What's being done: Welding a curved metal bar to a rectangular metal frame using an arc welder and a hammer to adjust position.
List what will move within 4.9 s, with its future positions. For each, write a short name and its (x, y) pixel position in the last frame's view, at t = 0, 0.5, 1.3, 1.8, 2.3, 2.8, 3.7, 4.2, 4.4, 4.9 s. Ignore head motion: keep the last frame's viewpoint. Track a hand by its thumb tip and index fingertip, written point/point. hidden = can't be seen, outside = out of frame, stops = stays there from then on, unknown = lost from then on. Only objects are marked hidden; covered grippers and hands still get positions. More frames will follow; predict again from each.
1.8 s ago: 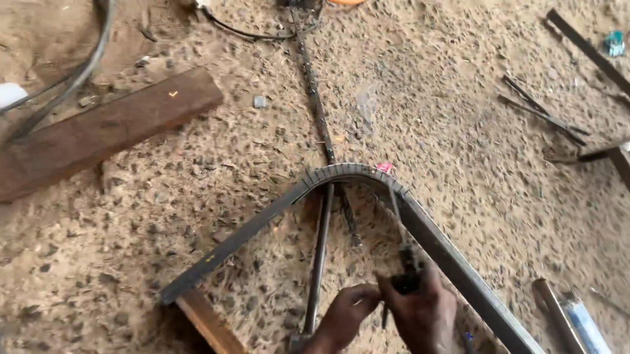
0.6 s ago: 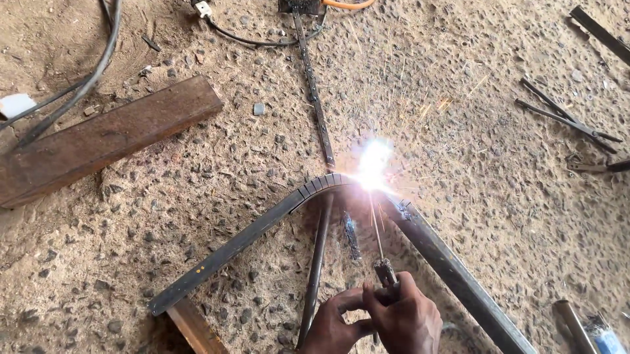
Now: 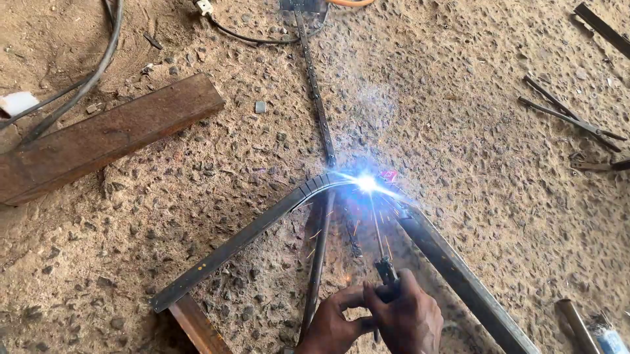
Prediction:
left hand: (381, 323)/(382, 293) (384, 320)/(384, 303) (384, 321)/(381, 303) (384, 322)/(380, 307) (385, 320)/(382, 310) (385, 318)/(382, 307) (386, 318)/(382, 306) (377, 312)/(379, 300) stops
right hand: (366, 288)/(389, 291) (368, 283)/(394, 288) (368, 283)/(393, 288) (369, 282)/(393, 288) (371, 283)/(395, 288) (370, 280)/(394, 286) (371, 278)/(396, 281) (377, 281)/(393, 274) (371, 281)/(390, 271) (367, 281)/(386, 275)

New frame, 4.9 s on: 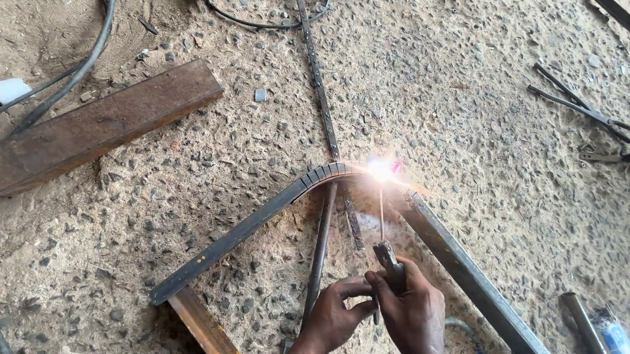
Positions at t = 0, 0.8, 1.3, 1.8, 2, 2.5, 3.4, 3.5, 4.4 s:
right hand: (369, 275)/(388, 270) (373, 275)/(392, 268) (381, 275)/(394, 265) (372, 281)/(393, 279) (371, 277)/(394, 271) (372, 277)/(398, 270) stops

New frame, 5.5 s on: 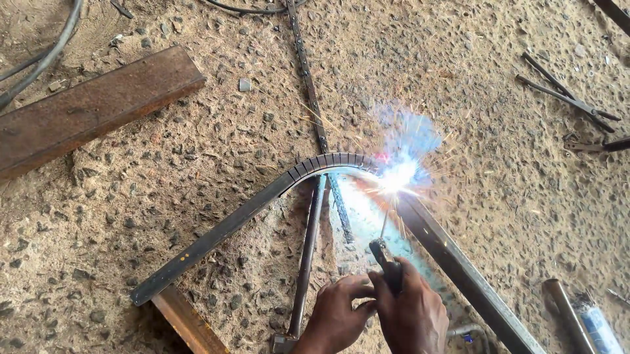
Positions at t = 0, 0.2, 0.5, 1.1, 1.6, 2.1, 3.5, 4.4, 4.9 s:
black electrode holder with welding rod: (389, 267) (390, 268) (391, 268) (511, 191) (429, 183) stops
metal-handled hammer: (306, 259) (306, 259) (306, 259) (310, 259) (300, 252) (312, 281) (360, 124) (348, 150) (335, 123)
left hand: (378, 304)/(379, 289) (379, 305)/(379, 291) (379, 306)/(379, 291) (348, 289)/(340, 274) (309, 269)/(299, 261) (289, 300)/(283, 306) outside outside outside
right hand: (374, 275)/(398, 259) (375, 276)/(398, 260) (375, 277)/(401, 261) (491, 203)/(511, 210) (349, 273)/(338, 242) (301, 283)/(282, 262) (385, 124)/(383, 112) (343, 168)/(353, 141) (337, 143)/(345, 119)

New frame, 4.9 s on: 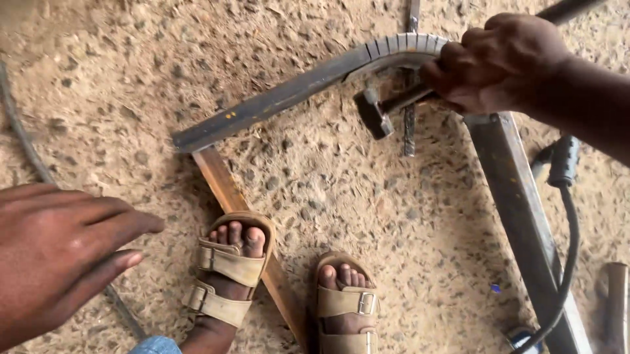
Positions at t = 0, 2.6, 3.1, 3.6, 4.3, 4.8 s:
black electrode holder with welding rod: (562, 160) (389, 182) (396, 182) (427, 204) (437, 210) (539, 257)
metal-handled hammer: (468, 64) hidden hidden (310, 178) (289, 181) (414, 167)
right hand: (447, 95)/(469, 69) (350, 184)/(376, 169) (356, 181)/(378, 169) (381, 188)/(401, 180) (416, 193)/(420, 182) (531, 230)/(524, 220)

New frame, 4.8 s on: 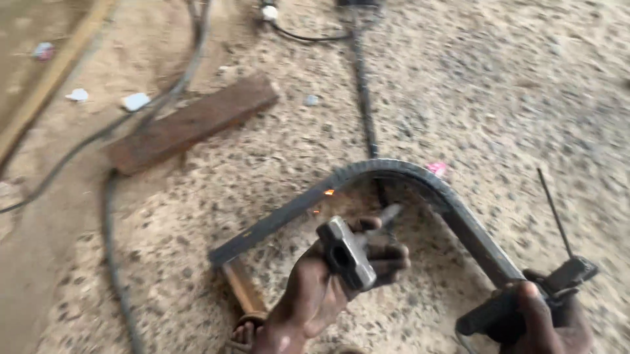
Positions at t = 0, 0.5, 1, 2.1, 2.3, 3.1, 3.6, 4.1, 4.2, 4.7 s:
black electrode holder with welding rod: (527, 305) (542, 331) (525, 326) (408, 334) (346, 317) (321, 306) (321, 302) (329, 311) (325, 311) (246, 300)
metal-handled hammer: (362, 238) (321, 239) (257, 281) (309, 336) (314, 337) (323, 347) stops
left hand: (356, 259)/(370, 251) (351, 236)/(359, 202) (308, 260)/(306, 246) (315, 352)/(322, 334) outside/(290, 339) (297, 339)/(298, 315) (299, 336)/(300, 313) (294, 332)/(299, 306) (291, 347)/(303, 296) outside/(266, 312)
right hand: (527, 284)/(528, 276) (551, 316)/(547, 301) (536, 313)/(530, 299) (397, 324)/(395, 314) (348, 302)/(348, 293) (302, 302)/(315, 302) (304, 298)/(314, 296) (310, 303)/(325, 297) (312, 306)/(325, 297) (351, 322)/(342, 331)

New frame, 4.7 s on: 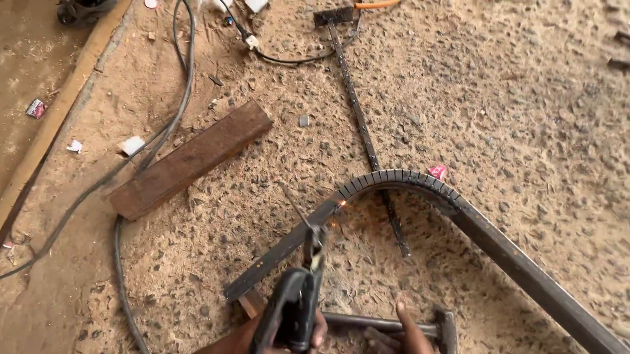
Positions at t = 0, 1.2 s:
black electrode holder with welding rod: (303, 295) (223, 266)
metal-handled hammer: (379, 325) (446, 152)
left hand: outside/(322, 306) (254, 294)/(249, 276)
right hand: (395, 312)/(385, 322) (473, 177)/(455, 162)

